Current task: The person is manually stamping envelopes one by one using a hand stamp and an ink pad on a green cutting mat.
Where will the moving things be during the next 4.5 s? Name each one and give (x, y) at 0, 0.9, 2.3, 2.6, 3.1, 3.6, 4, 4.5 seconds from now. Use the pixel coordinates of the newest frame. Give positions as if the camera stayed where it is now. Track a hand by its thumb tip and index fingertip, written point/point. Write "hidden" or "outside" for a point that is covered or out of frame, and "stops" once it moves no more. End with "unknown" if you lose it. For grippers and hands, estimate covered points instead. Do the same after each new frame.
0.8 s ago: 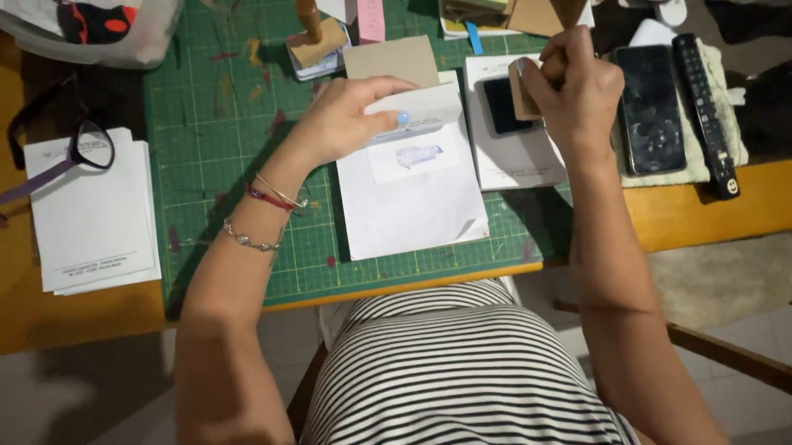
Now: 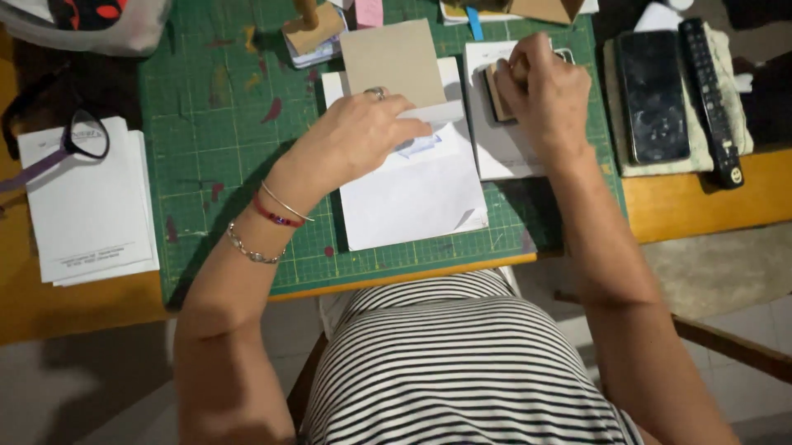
wooden hand stamp: (507, 89) (509, 91) (511, 90) (515, 88) (512, 90) (424, 144) (410, 142) (419, 149)
left hand: (382, 126)/(429, 129) (398, 156)/(428, 140) (392, 138)/(440, 132) (394, 127)/(447, 125) (399, 118)/(429, 86) (391, 106)/(418, 73) stops
right hand: (500, 66)/(522, 66) (505, 65)/(527, 60) (506, 66)/(529, 60) (508, 62)/(532, 61) (507, 64)/(530, 59) (435, 138)/(441, 124) (419, 139)/(428, 129) (426, 139)/(438, 127)

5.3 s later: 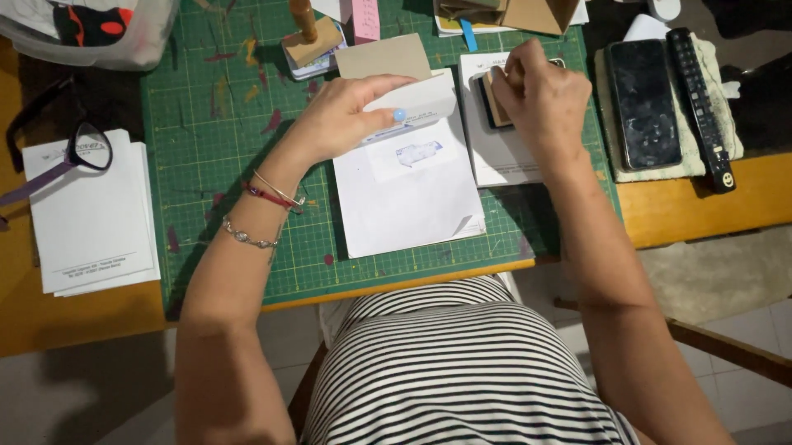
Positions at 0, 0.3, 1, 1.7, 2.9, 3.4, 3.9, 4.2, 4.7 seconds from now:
left hand: (391, 116)/(414, 85) (391, 115)/(414, 83) (391, 116)/(414, 84) (411, 152)/(416, 155) (409, 153)/(418, 161) (409, 140)/(436, 140) (413, 177)/(434, 142) (399, 147)/(438, 138) (396, 132)/(432, 117)
right hand: (498, 67)/(520, 71) (494, 68)/(518, 71) (492, 69)/(517, 66) (491, 72)/(516, 59) (490, 75)/(515, 54) (674, 58)/(674, 13) (490, 73)/(532, 22) (491, 73)/(521, 26) (439, 132)/(464, 103)

